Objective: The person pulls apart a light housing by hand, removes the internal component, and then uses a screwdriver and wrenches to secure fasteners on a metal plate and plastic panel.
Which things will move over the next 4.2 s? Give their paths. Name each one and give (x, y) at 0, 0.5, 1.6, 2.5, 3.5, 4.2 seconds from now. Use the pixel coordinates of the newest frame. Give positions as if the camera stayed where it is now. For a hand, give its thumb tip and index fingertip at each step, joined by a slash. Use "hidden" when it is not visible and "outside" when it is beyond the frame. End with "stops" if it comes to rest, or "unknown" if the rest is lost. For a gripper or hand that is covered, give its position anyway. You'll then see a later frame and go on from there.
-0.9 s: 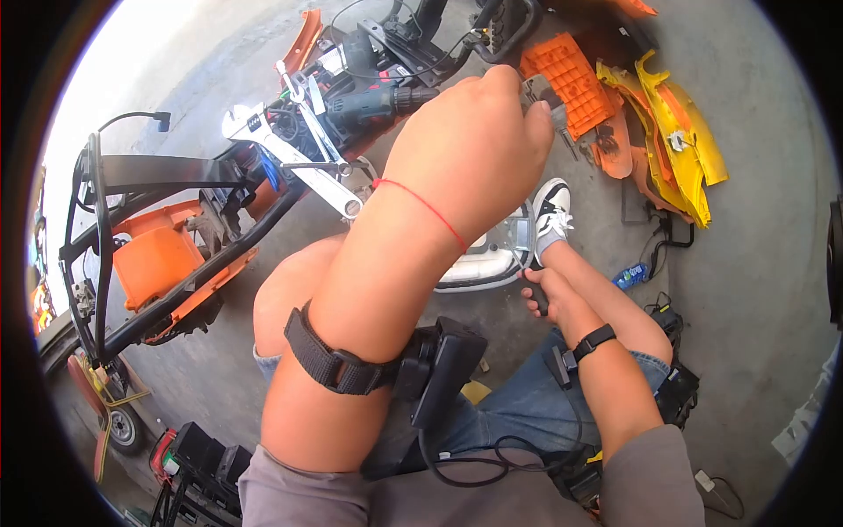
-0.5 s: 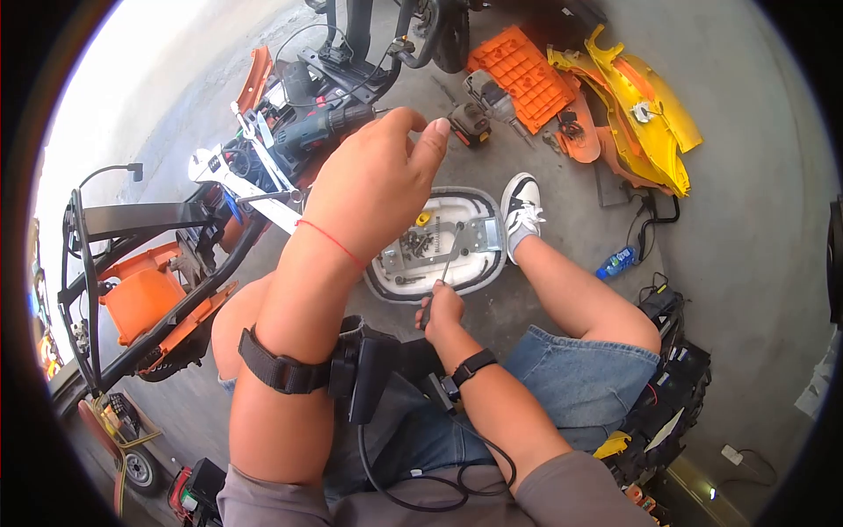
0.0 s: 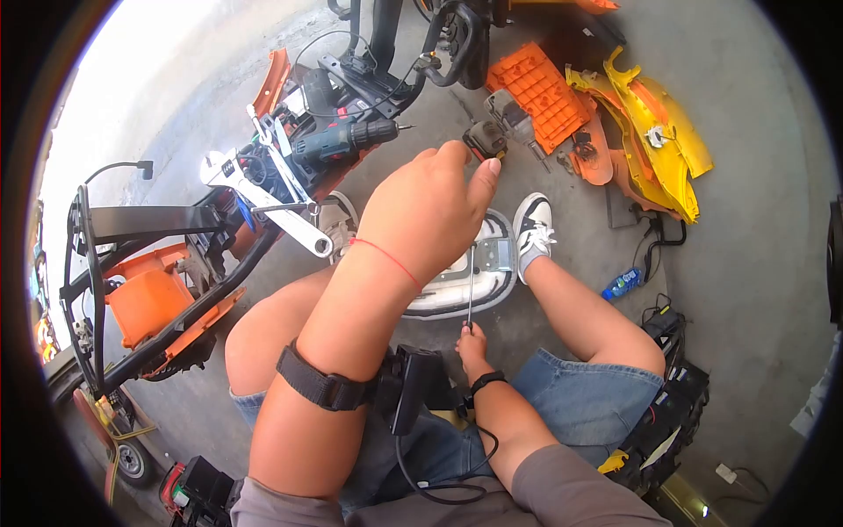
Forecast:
black-handled long screwdriver: (470, 306) (470, 308) (463, 315) (523, 273) (530, 281) (472, 263)
left hand: (490, 169)/(455, 175) (472, 196)/(444, 187) (441, 201)/(422, 180) (466, 190)/(444, 169) (475, 192)/(454, 171) (471, 206)/(446, 196)
right hand: (464, 325)/(462, 322) (463, 328)/(469, 331) (453, 334)/(453, 344) (533, 281)/(533, 275) (552, 282)/(555, 299) (477, 281)/(480, 275)

